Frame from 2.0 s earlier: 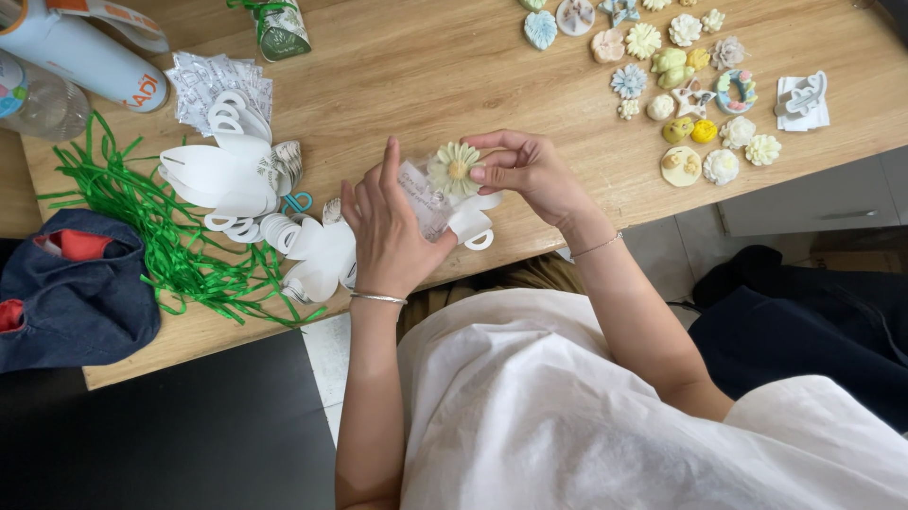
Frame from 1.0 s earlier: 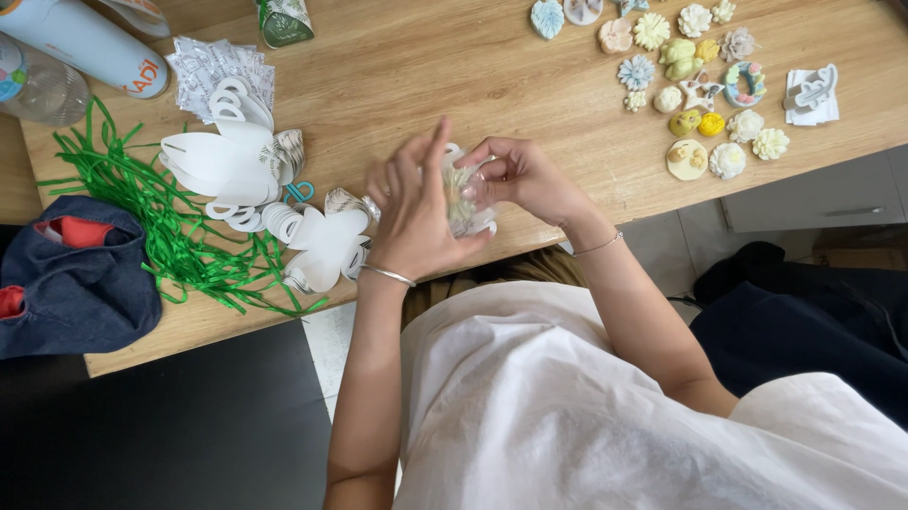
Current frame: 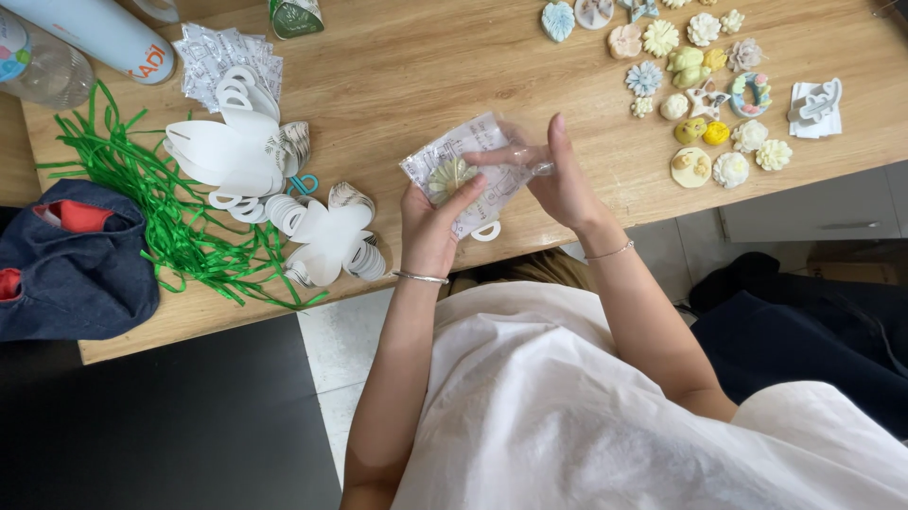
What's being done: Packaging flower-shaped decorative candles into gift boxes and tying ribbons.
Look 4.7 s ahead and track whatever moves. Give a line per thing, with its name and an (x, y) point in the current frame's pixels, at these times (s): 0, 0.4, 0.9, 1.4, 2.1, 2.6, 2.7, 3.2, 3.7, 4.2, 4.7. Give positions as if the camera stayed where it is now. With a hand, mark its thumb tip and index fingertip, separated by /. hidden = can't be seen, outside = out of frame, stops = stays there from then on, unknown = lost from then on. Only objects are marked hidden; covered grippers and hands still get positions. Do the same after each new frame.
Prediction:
pale yellow daisy candle: (451, 180) (470, 174) (484, 192) (490, 203) (496, 191) (490, 173) (491, 165) (466, 136) (480, 138) (457, 186) (480, 195)
clear printed plastic pouch: (468, 170) (479, 152) (483, 188) (487, 185) (488, 188) (490, 173) (491, 168) (459, 135) (479, 140) (457, 185) (476, 192)
green and white folding gift box: (481, 222) (481, 222) (481, 222) (481, 222) (481, 222) (481, 222) (481, 222) (481, 222) (481, 222) (467, 198) (478, 205)
left hand: (479, 182)/(464, 154) (428, 172)/(416, 128) (470, 186)/(466, 159) (497, 208)/(470, 144) (491, 203)/(478, 169) (480, 186)/(467, 153) (476, 180)/(450, 158) (451, 139)/(430, 140) (445, 163)/(438, 159) (440, 216)/(410, 188) (460, 241)/(433, 214)
right hand: (561, 120)/(476, 156) (520, 143)/(548, 82) (515, 160)/(513, 152) (517, 150)/(514, 146) (520, 155)/(518, 147) (515, 137)/(512, 127) (508, 134)/(506, 119) (479, 153)/(484, 65) (488, 133)/(480, 125) (461, 194)/(444, 172) (476, 190)/(481, 171)

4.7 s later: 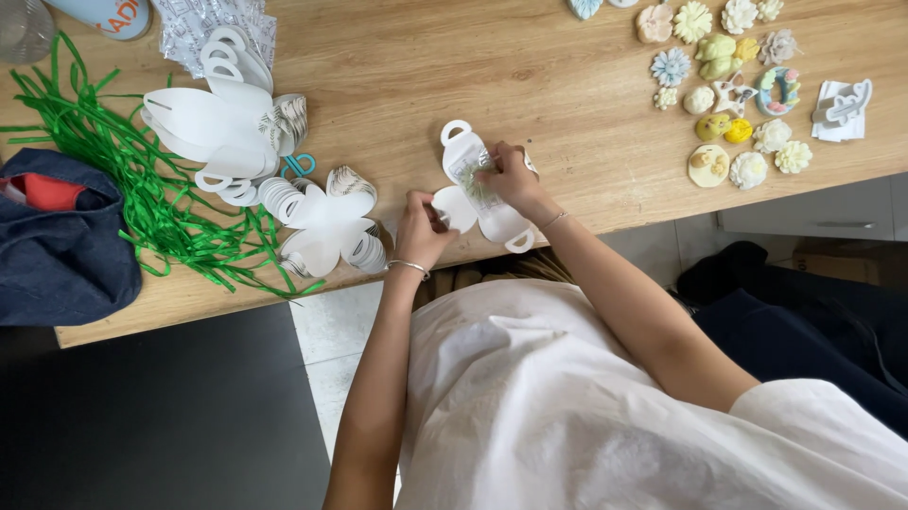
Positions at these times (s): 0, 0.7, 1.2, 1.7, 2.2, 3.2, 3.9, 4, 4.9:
green and white folding gift box: (481, 195) (478, 191) (485, 186) (482, 193) (464, 194) (466, 186) (473, 179) (474, 179) (466, 182)
left hand: (458, 230)/(431, 201) (470, 180)/(448, 153) (474, 183)/(454, 152) (469, 182)/(461, 170) (459, 216)/(440, 180) (468, 204)/(455, 164) stops
right hand: (476, 177)/(482, 157) (480, 181)/(494, 153) (513, 214)/(504, 205) (485, 191)/(479, 186) (478, 178)/(475, 171) (480, 183)/(466, 165) (489, 175)/(486, 167) (512, 157)/(502, 146) (478, 197)/(472, 175)

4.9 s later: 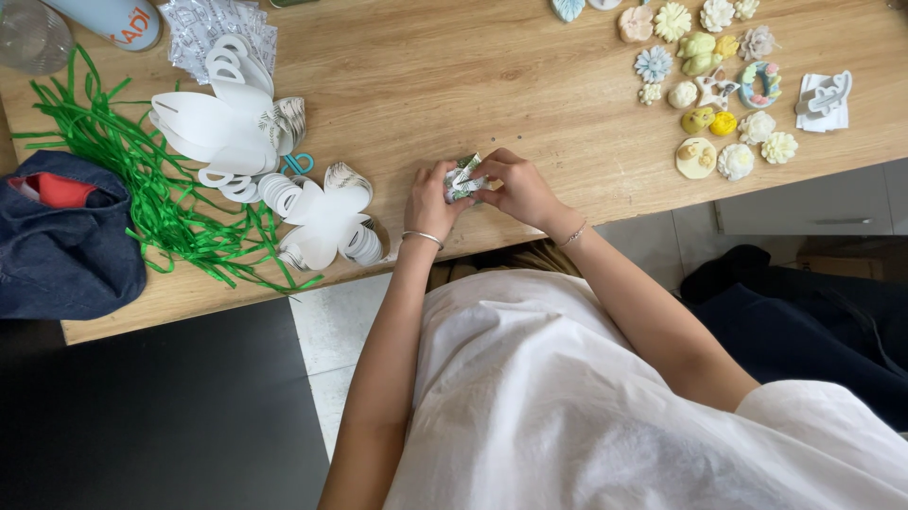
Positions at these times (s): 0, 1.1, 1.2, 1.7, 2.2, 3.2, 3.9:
green and white folding gift box: (464, 181) (437, 184) (434, 189) (438, 198) (428, 193) (466, 174) (466, 171)
green ribbon strand: hidden hidden hidden hidden (289, 170) (533, 202) (472, 167)
left hand: (469, 203)/(454, 166) (226, 214)/(205, 202) (194, 216)/(173, 215) (162, 191)/(162, 190) (324, 196)/(329, 197) (471, 192)/(466, 182) (463, 186)/(458, 168)
right hand: (478, 197)/(471, 176) (447, 187)/(444, 181) (445, 192)/(443, 185) (446, 199)/(445, 194) (423, 207)/(419, 191) (532, 147)/(518, 145) (473, 187)/(472, 180)

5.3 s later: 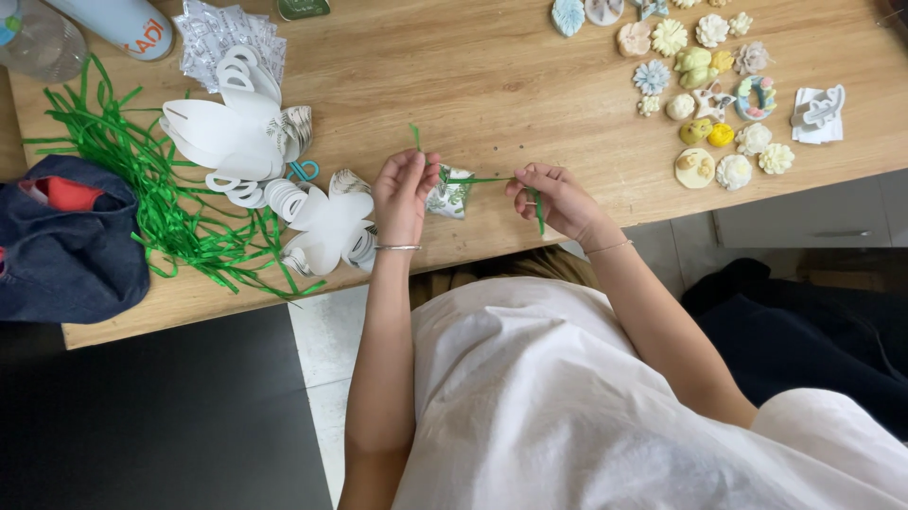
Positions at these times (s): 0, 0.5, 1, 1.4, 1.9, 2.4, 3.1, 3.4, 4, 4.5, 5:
green and white folding gift box: (448, 194) (485, 185) (496, 186) (499, 175) (500, 200) (503, 202) (505, 197) (505, 197) (502, 195) (509, 198) (515, 204)
green ribbon strand: (480, 180) (493, 165) (508, 138) (512, 139) (511, 145) (513, 150) (508, 152) (509, 162) (509, 176) (517, 176) (519, 186)
left hand: (414, 158)/(417, 151) (464, 141)/(467, 135) (498, 138)/(494, 128) (502, 137)/(500, 129) (515, 180)/(513, 117) (515, 183)/(522, 100) (506, 158)/(498, 156) (512, 164)/(507, 171) (509, 171)/(494, 170) (505, 162)/(506, 167) (509, 167)/(512, 175)
right hand: (522, 170)/(519, 183) (513, 148)/(505, 157) (521, 148)/(512, 136) (512, 158)/(510, 139) (511, 153)/(502, 145) (513, 164)/(507, 163) (516, 161)/(537, 135) (516, 180)/(510, 126) (519, 169)/(514, 165) (525, 170)/(525, 162) (532, 181)/(521, 168)

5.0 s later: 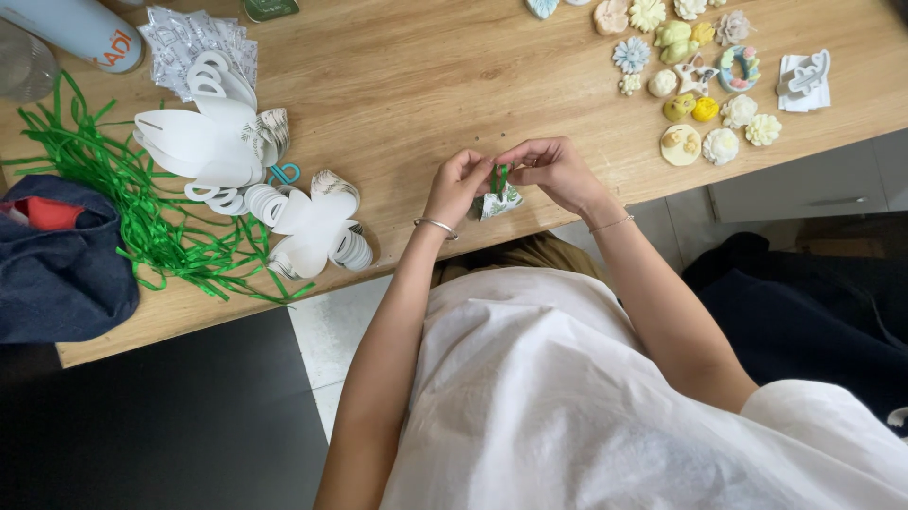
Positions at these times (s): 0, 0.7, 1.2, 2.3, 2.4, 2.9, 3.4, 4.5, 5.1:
green and white folding gift box: (497, 197) (490, 189) (489, 193) (469, 144) (470, 145) (474, 149) (475, 155) (475, 172) (475, 172)
green ribbon strand: (499, 178) (499, 180) (496, 175) (471, 135) (482, 137) (472, 138) (475, 148) (478, 138) (470, 135)
left hand: (489, 160)/(492, 167) (504, 241)/(494, 242) (506, 256)/(501, 256) (411, 155)/(405, 145) (427, 170)/(408, 135) (471, 145)/(466, 140) (461, 146)/(455, 143) (464, 138)/(466, 130) (470, 142)/(464, 134)
right hand: (512, 173)/(500, 160) (488, 125)/(496, 130) (481, 115)/(490, 122) (547, 97)/(551, 97) (542, 101)/(562, 79) (484, 141)/(482, 137) (488, 149)/(487, 147) (501, 113)/(497, 126) (487, 133)/(483, 129)

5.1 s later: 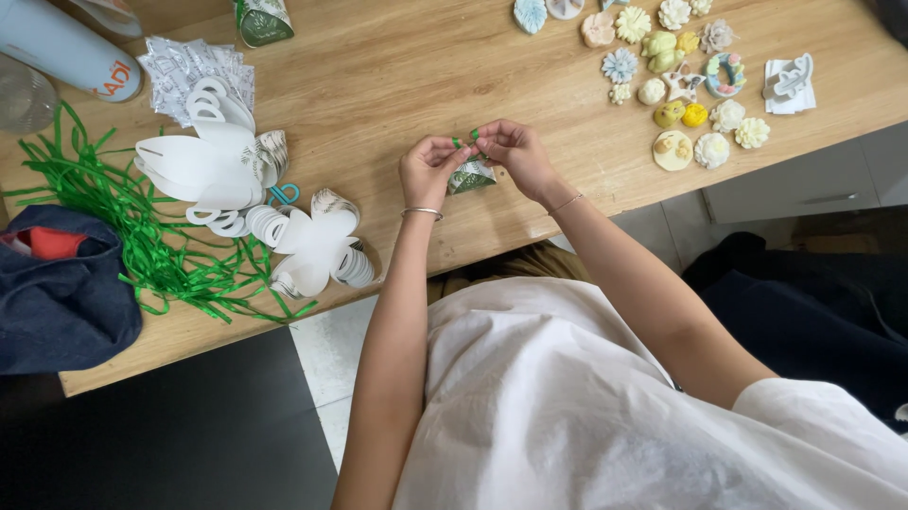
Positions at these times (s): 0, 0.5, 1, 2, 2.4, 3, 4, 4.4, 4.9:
green ribbon strand: (465, 142) (464, 144) (464, 157) (464, 161) (473, 156) (473, 164) (478, 165) (470, 155) (472, 157)
left hand: (466, 148)/(459, 141) (468, 153)/(458, 144) (468, 167)/(468, 148) (471, 168)/(465, 159) (471, 160)/(463, 156) (475, 168)/(468, 167) (482, 171)/(469, 164) (465, 164)/(457, 158) (449, 169)/(433, 159)
right hand: (482, 139)/(477, 135) (473, 145)/(469, 141) (474, 155)/(478, 140) (469, 157)/(471, 152) (474, 144)/(477, 145) (472, 153)/(480, 153) (480, 157)/(477, 161) (487, 147)/(487, 151) (498, 145)/(499, 149)

